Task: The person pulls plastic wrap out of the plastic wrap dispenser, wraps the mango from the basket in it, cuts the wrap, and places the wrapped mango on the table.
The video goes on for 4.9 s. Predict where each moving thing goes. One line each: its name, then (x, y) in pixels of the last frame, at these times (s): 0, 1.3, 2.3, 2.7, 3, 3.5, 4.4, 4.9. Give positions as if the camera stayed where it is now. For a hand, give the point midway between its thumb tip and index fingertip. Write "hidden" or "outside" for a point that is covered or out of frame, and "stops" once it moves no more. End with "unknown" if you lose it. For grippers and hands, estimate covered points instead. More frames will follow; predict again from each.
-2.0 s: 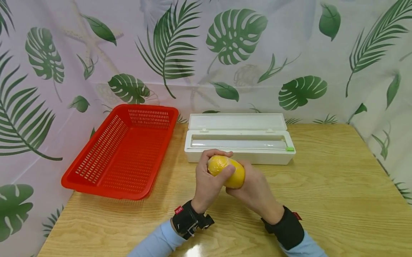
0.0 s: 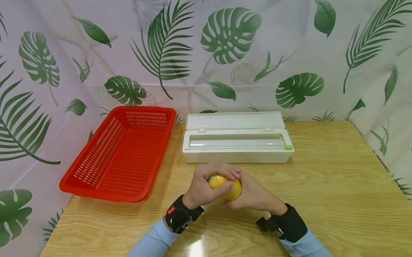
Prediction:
yellow mango in plastic wrap: (225, 186) (224, 194) (232, 178) (231, 171) (231, 173) (233, 176) (238, 179) (240, 177)
left hand: (237, 176) (232, 183) (237, 176) (232, 168) (235, 170) (240, 171) (245, 174) (241, 174)
right hand: (225, 185) (224, 199) (233, 175) (241, 170) (238, 170) (243, 157) (248, 157) (255, 153)

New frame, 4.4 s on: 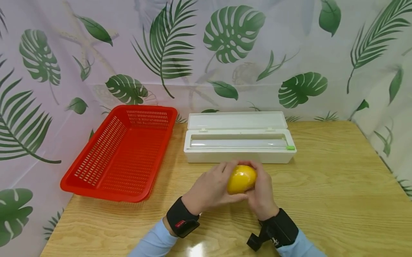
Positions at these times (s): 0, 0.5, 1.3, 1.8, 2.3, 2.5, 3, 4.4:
yellow mango in plastic wrap: (239, 179) (242, 177) (242, 183) (244, 183) (247, 183) (249, 184) (249, 182) (243, 175)
right hand: (251, 157) (258, 154) (254, 161) (259, 162) (258, 160) (258, 161) (260, 160) (252, 155)

